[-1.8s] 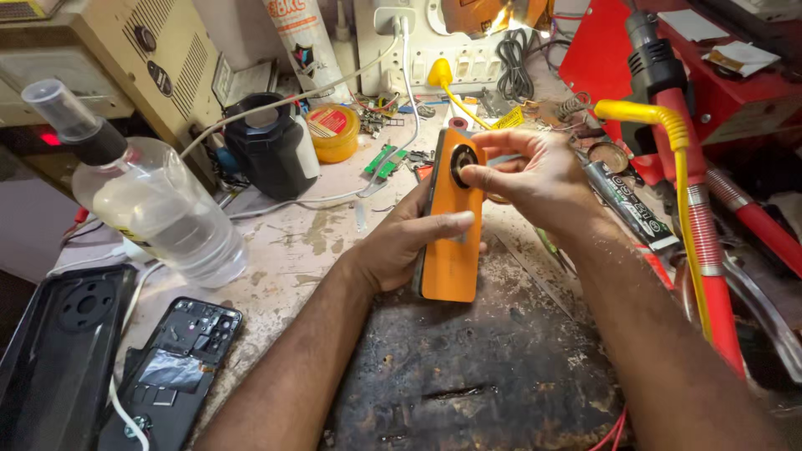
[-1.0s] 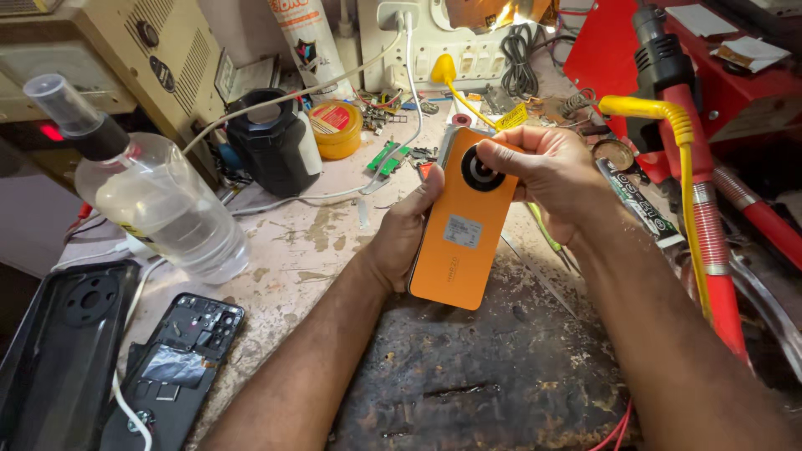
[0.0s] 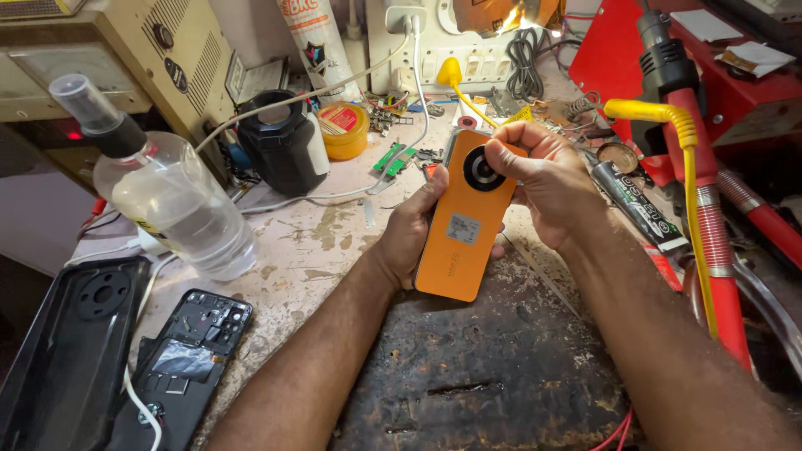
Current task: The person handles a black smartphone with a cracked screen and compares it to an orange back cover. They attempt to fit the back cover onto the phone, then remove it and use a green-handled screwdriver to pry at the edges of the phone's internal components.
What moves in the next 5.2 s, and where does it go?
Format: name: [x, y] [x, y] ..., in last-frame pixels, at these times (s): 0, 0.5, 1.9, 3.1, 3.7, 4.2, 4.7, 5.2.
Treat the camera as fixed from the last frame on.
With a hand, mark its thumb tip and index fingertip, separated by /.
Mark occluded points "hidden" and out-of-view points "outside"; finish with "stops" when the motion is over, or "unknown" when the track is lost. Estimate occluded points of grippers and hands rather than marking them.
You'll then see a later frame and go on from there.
smartphone body with exposed battery: [456, 212] [455, 214] [421, 204] [400, 197] [429, 194] [398, 174] [425, 185] [431, 183]
orange phone back cover with dark inner side: [467, 215] [469, 216] [520, 166] [503, 238] [496, 290] [343, 313] stops
left hand: [433, 169]/[492, 188] [435, 167]/[492, 183] [389, 149]/[444, 161] [378, 156]/[437, 148] [399, 158]/[459, 130] [383, 155]/[418, 109] [424, 163]/[429, 145] [442, 191]/[441, 157]
right hand: [492, 143]/[495, 146] [485, 145]/[486, 142] [507, 155]/[505, 150] [505, 205]/[519, 183] [466, 220]/[455, 197] [480, 211]/[448, 198] [465, 225]/[446, 216] [464, 228]/[456, 215]

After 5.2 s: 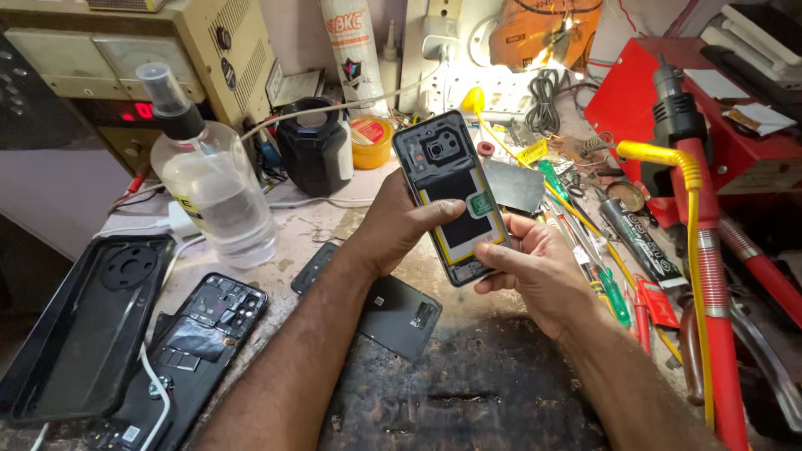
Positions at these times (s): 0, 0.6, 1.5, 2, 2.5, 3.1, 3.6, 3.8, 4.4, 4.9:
smartphone body with exposed battery: [454, 198] [455, 195] [450, 265] [454, 271] [435, 283] [426, 230] [407, 192] [407, 186] [432, 245] [401, 179]
orange phone back cover with dark inner side: [368, 302] [368, 302] [368, 302] [368, 302] [368, 302] [368, 302] [368, 302] [368, 302] [368, 302] [353, 318]
green-handled screwdriver: [564, 247] [564, 247] [564, 247] [555, 229] [549, 229] [540, 212] [464, 253] [457, 222] [552, 256] [405, 341]
left hand: [462, 207]/[464, 175] [449, 172]/[456, 172] [470, 331]/[432, 267] [423, 322]/[378, 201] [419, 323]/[420, 219] [431, 267]/[418, 203] [415, 222]/[388, 178] [410, 214]/[381, 173] [436, 276]/[416, 221] [413, 207]/[375, 175]
right hand: [479, 244]/[471, 231] [467, 254]/[483, 200] [478, 323]/[476, 244] [540, 251]/[555, 236] [554, 254]/[561, 242] [549, 222]/[560, 213] [447, 276]/[468, 264] [433, 242]/[463, 233] [535, 280]/[550, 275] [391, 371]/[393, 323]

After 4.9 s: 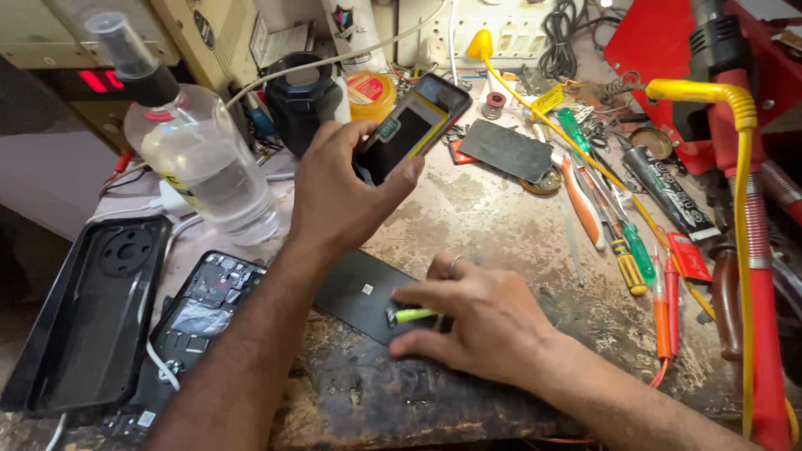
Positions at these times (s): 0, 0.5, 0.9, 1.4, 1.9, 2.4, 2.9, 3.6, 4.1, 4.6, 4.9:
smartphone body with exposed battery: [403, 135] [453, 207] [455, 235] [414, 159] [459, 229] [451, 249] [452, 250] [450, 250] [443, 258] stops
orange phone back cover with dark inner side: [360, 293] [465, 259] [465, 259] [452, 202] [449, 177] stops
green-handled screwdriver: [419, 314] [600, 197] [569, 158] [487, 255] [562, 139] [562, 153] [532, 173] [522, 179] [530, 181] [525, 180] [521, 181]
left hand: [417, 167]/[373, 133] [457, 248]/[430, 187] [464, 270]/[442, 201] [423, 202]/[383, 142] [456, 276]/[438, 209] [456, 294]/[433, 224] [477, 305]/[466, 219] [484, 304]/[480, 224] [514, 266]/[492, 223] [516, 259]/[498, 224] [512, 258]/[497, 223]
right hand: [404, 342]/[403, 293] [579, 208]/[564, 194] [569, 186]/[551, 172] [509, 258]/[457, 226] [556, 173]/[546, 161] [551, 173]/[598, 97] [525, 189]/[557, 134] [511, 206]/[541, 150] [513, 199]/[544, 143] [522, 193]/[546, 141] [522, 200]/[544, 145]

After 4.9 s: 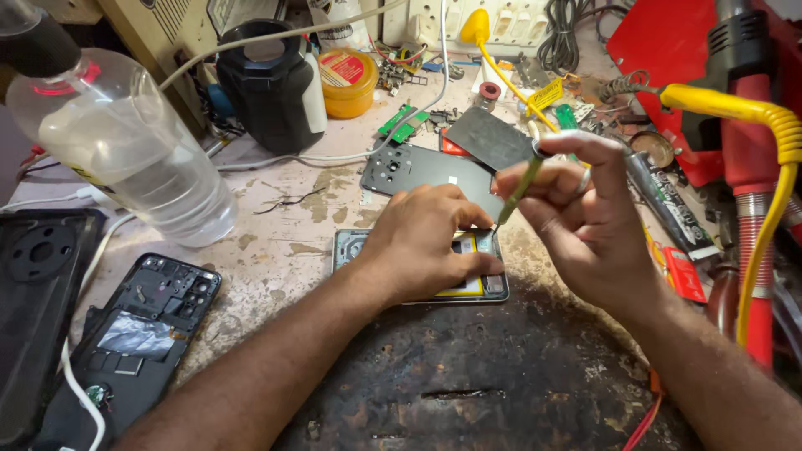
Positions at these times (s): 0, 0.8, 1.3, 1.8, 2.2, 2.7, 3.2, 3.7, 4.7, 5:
green-handled screwdriver: [519, 188] [527, 181] [523, 200] [515, 211] [518, 210] [522, 206] [534, 199] [532, 220] [524, 217] [530, 209]
left hand: [501, 271]/[486, 229] [491, 249]/[488, 232] [472, 251]/[465, 229] [475, 252]/[470, 227] [474, 251]/[475, 232] [473, 252]/[481, 246] [471, 250]/[485, 249] [466, 252]/[485, 251] [471, 321]/[490, 246] [472, 315]/[488, 237]
right hand: [517, 207]/[548, 146] [519, 201]/[562, 138] [513, 223]/[550, 154] [506, 248]/[546, 178] [514, 229]/[548, 170] [516, 230]/[554, 167] [522, 221]/[568, 154] [512, 250]/[561, 180] [520, 240]/[556, 173] [516, 231]/[564, 169]

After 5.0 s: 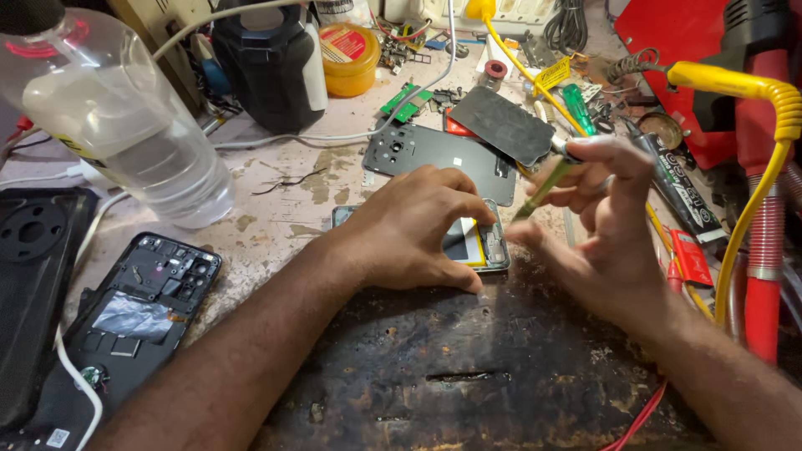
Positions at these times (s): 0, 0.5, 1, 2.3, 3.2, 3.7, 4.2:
green-handled screwdriver: [541, 192] [547, 196] [542, 213] [532, 221] [533, 216] [523, 226] [526, 216]
right hand: [526, 215]/[579, 149] [535, 221]/[586, 152] [526, 242]/[579, 168] [534, 240]/[563, 177] [527, 242]/[572, 176] [509, 259]/[557, 188] [513, 240]/[557, 167]

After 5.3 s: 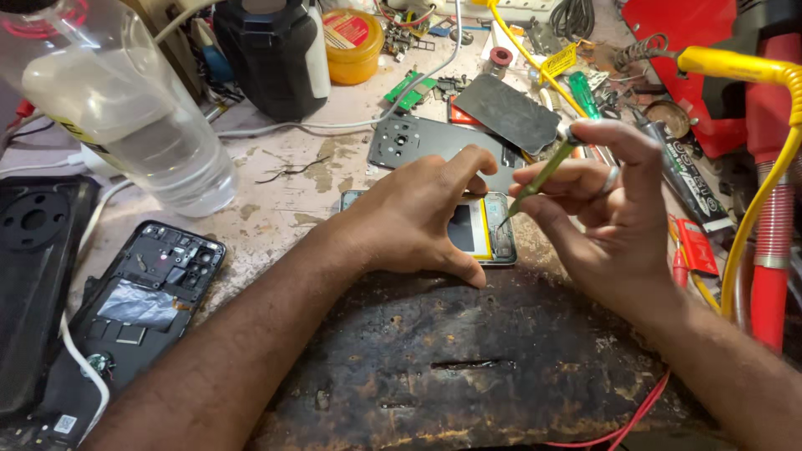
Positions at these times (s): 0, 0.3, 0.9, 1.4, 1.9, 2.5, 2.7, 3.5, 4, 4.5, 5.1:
green-handled screwdriver: [539, 179] [530, 185] [533, 181] [524, 172] [532, 179] [532, 163] [539, 147] [514, 157] [522, 155] [520, 158] [516, 153]
left hand: [480, 285]/[487, 172] [479, 288]/[487, 173] [478, 286]/[481, 182] [477, 291]/[479, 226] [478, 289]/[474, 205] [482, 289]/[484, 166] [481, 289]/[486, 165] [481, 287]/[484, 170] [481, 288]/[481, 182] [484, 287]/[485, 179] [481, 289]/[490, 183]
right hand: [528, 205]/[577, 136] [522, 211]/[568, 144] [511, 185]/[553, 120] [511, 187]/[547, 122] [519, 185]/[559, 128] [520, 181]/[568, 109] [520, 167]/[578, 106] [500, 176]/[546, 114] [508, 157]/[550, 105] [509, 164]/[546, 107] [514, 170]/[552, 102]

